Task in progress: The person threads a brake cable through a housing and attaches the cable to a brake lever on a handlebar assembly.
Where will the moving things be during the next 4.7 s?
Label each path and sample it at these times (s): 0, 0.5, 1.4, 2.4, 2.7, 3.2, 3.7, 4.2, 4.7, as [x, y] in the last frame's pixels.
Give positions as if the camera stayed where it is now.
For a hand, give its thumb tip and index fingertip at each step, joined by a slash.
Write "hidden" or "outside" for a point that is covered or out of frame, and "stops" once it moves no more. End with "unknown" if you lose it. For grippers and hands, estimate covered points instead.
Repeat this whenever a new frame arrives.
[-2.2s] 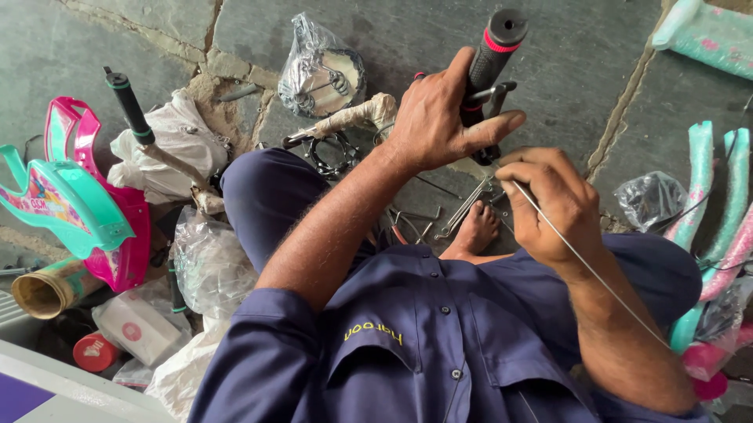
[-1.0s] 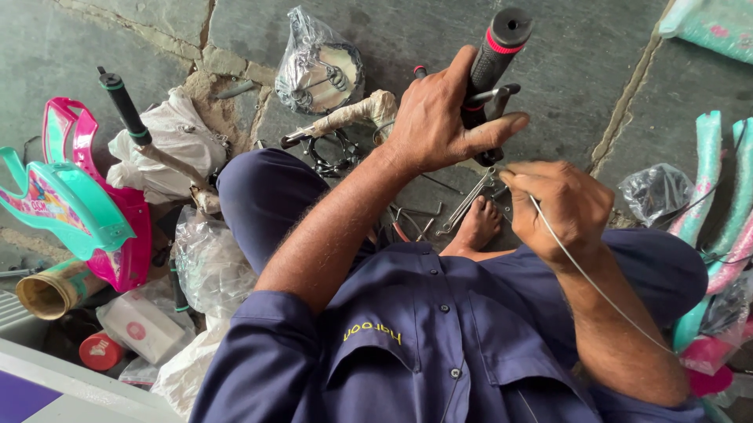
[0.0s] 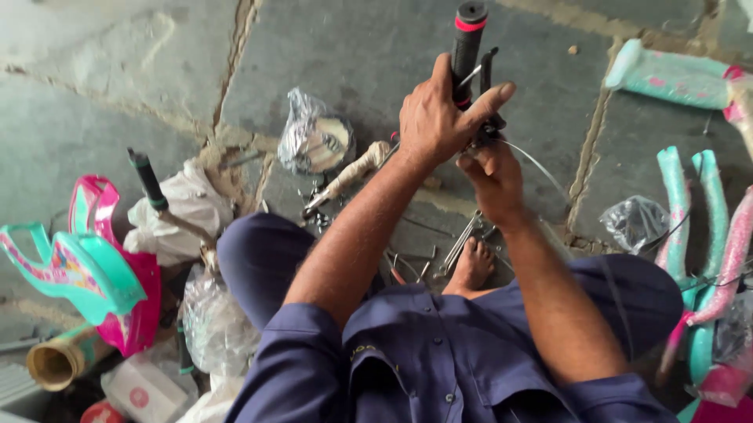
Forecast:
handlebar with black and red grips and brake levers: [406, 141] [412, 132] [394, 127] [401, 137] stops
silver inner brake cable: [551, 180] [635, 132] [499, 84] [467, 177] [468, 179] [470, 176] [472, 179] [472, 180] [470, 196]
left hand: [510, 91]/[455, 82] [507, 69]/[444, 32] [463, 48]/[466, 10] [489, 63]/[481, 32] [491, 62]/[480, 33] [498, 63]/[488, 33] [500, 75]/[500, 40] [499, 64]/[491, 36] [497, 64]/[486, 36]
right hand: [475, 153]/[470, 146] [460, 149]/[467, 129] [433, 209]/[459, 161] [485, 93]/[492, 88] [485, 93]/[490, 90] [490, 94]/[500, 86] [499, 97]/[505, 87] [472, 115]/[485, 104] [460, 122]/[462, 125]

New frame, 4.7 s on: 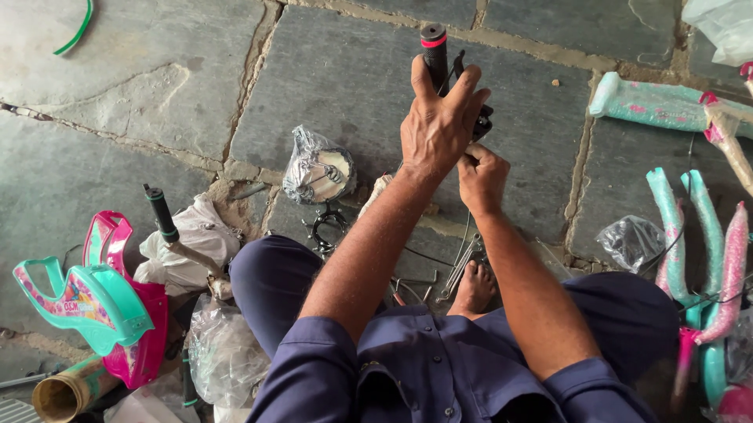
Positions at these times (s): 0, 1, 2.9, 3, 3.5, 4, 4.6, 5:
handlebar with black and red grips and brake levers: [404, 162] [391, 157] [362, 273] stops
silver inner brake cable: [468, 217] [432, 170] [527, 256] [552, 276] [594, 340] [605, 349] [645, 395] [649, 366]
black brake cable housing: [428, 257] [428, 257] [202, 223] [214, 212] [348, 206] [351, 208] [348, 203] [346, 203]
left hand: [485, 94]/[474, 70] [462, 116]/[458, 66] [247, 189]/[195, 165] [249, 124]/[213, 115] [455, 212]/[457, 190] [457, 217]/[454, 207] [447, 210]/[445, 200] [453, 214]/[450, 202]
right hand: [456, 149]/[458, 151] [440, 154]/[441, 151] [641, 147]/[618, 137] [633, 162]/[599, 149] [681, 262]/[614, 232] [647, 274]/[610, 222] [571, 231]/[592, 223] [551, 231]/[567, 227]

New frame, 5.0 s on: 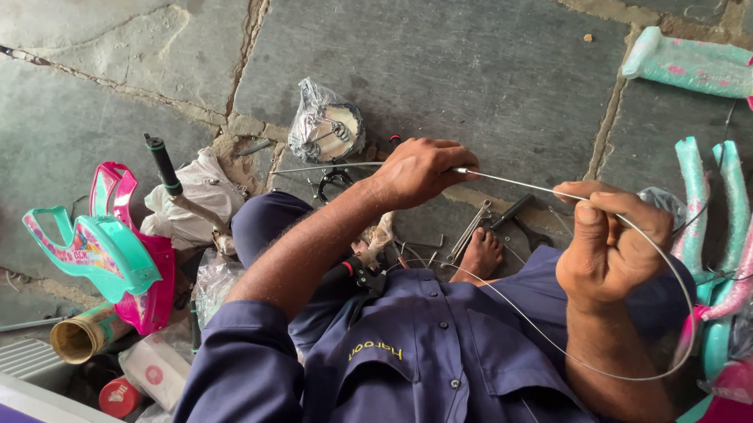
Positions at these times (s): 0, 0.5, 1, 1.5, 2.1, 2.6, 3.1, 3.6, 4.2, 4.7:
handlebar with black and red grips and brake levers: [376, 241] [376, 241] [376, 241] [376, 241] [376, 241] [376, 241] [376, 241] [385, 234] [395, 222] [393, 233]
silver inner brake cable: [682, 352] [605, 286] [514, 231] [525, 319] [475, 241] [431, 250] [416, 253] hidden hidden hidden
black brake cable housing: [359, 165] [362, 122] [381, 79] [525, 121] [571, 132] [528, 152] [499, 160] [452, 177] [468, 166] [421, 202]
left hand: [475, 179]/[472, 166] [464, 145]/[464, 130] [522, 133]/[523, 113] [563, 286]/[588, 276] [520, 198]/[517, 216] [474, 227]/[475, 219] [413, 264]/[403, 265] [395, 226]/[394, 206] [420, 205]/[415, 186] [431, 206]/[430, 202]
right hand: [586, 201]/[606, 198] [584, 187]/[566, 171] [558, 214]/[552, 203] [561, 177]/[532, 191] [565, 133]/[564, 130] [538, 132]/[544, 130] [461, 176]/[467, 176] [392, 245]/[398, 245] [394, 243]/[402, 243] [486, 184]/[482, 185]

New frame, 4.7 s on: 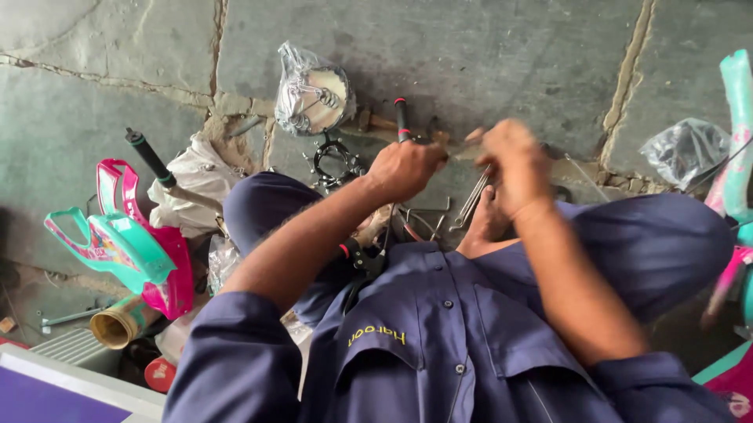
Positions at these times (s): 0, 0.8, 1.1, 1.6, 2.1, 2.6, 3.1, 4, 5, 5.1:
handlebar with black and red grips and brake levers: [386, 211] [386, 211] [386, 211] [386, 211] [386, 211] [386, 211] [386, 211] [380, 204] [431, 131] [468, 103]
silver inner brake cable: hidden hidden [269, 200] [279, 196] [288, 192] [297, 188] hidden hidden outside outside
black brake cable housing: [429, 159] [406, 189] [403, 182] [416, 185] [443, 194] [412, 187] [429, 193] [408, 188] [417, 110] [449, 82]
left hand: [437, 164]/[436, 160] [387, 185]/[391, 175] [391, 183]/[395, 154] [387, 183]/[383, 176] [400, 201]/[407, 192] [401, 188]/[403, 166] [424, 218]/[445, 181] [375, 230]/[372, 193] [429, 169]/[442, 155] [444, 147]/[454, 123]
right hand: [496, 134]/[492, 135] [429, 214]/[409, 186] [410, 205]/[408, 173] [434, 184]/[438, 174] [482, 144]/[476, 142] [417, 193]/[415, 185] [438, 162]/[428, 180] [409, 174]/[416, 167] [432, 112]/[439, 110] [470, 78]/[474, 74]

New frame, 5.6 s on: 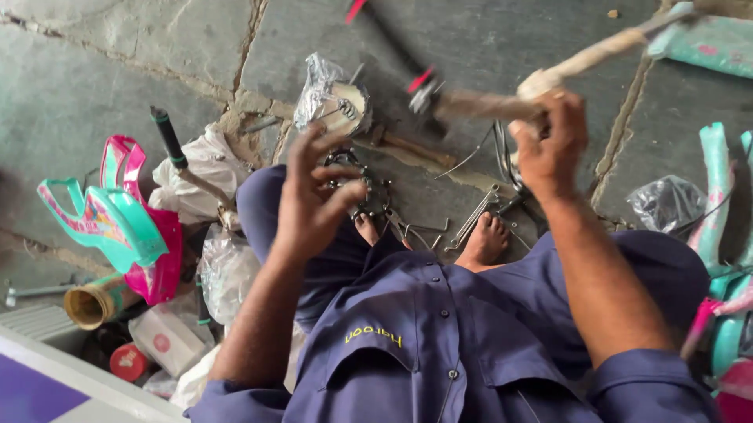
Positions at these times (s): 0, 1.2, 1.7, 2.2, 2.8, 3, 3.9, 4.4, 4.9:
handlebar with black and red grips and brake levers: [524, 106] [390, 197] stops
black brake cable housing: [504, 153] [446, 194] stops
long black brake cable housing: [733, 216] [733, 216] [733, 216] [686, 180] [637, 143] [621, 132] [421, 51] [410, 94] [416, 89]
left hand: [362, 188]/[322, 128] [278, 271]/[268, 245] [296, 240]/[289, 224] [329, 224]/[322, 209] [570, 286]/[571, 202] [633, 232]/[628, 203] [445, 58]/[443, 62] [516, 194]/[512, 177] [519, 194]/[522, 179]
right hand: [517, 123]/[536, 99] [675, 205]/[694, 202] [651, 303]/[650, 306] [667, 299]/[657, 304] outside [688, 30]/[680, 35] [554, 233]/[558, 203] [538, 226]/[538, 195] [572, 194]/[571, 185]

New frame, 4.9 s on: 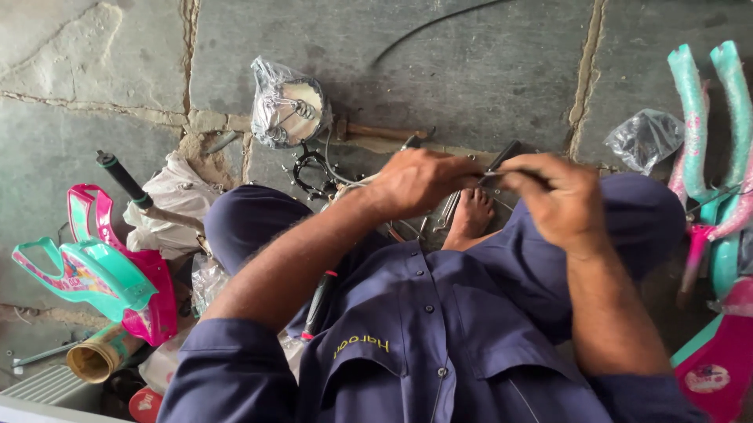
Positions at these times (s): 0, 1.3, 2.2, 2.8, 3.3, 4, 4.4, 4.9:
handlebar with black and red grips and brake levers: [347, 202] [347, 202] [347, 202] [347, 196] [393, 125] [385, 154] [398, 170] [390, 172]
black brake cable housing: [397, 196] [397, 196] [397, 196] [397, 196] [409, 177] [422, 160] [430, 149] [422, 136]
long black brake cable housing: [347, 94] [336, 110] [320, 128] [337, 110] [334, 43] hidden hidden hidden
long silver inner brake cable: [494, 174] [458, 100] [490, 53] [569, 221] [466, 109] [386, 116] [422, 77] [457, 98]
left hand: [467, 183]/[469, 166] [363, 153]/[360, 147] [241, 141]/[253, 137] [203, 157]/[221, 154] [200, 141]/[214, 137] [371, 114]/[340, 91] [379, 128]/[353, 101] [383, 137]/[347, 121]
right hand: [517, 174]/[516, 165] [618, 88]/[577, 108] [630, 76]/[590, 91] [340, 259]/[326, 231] [418, 134]/[431, 106] [400, 176]/[395, 152] [538, 105]/[500, 71] [520, 77]/[510, 76]

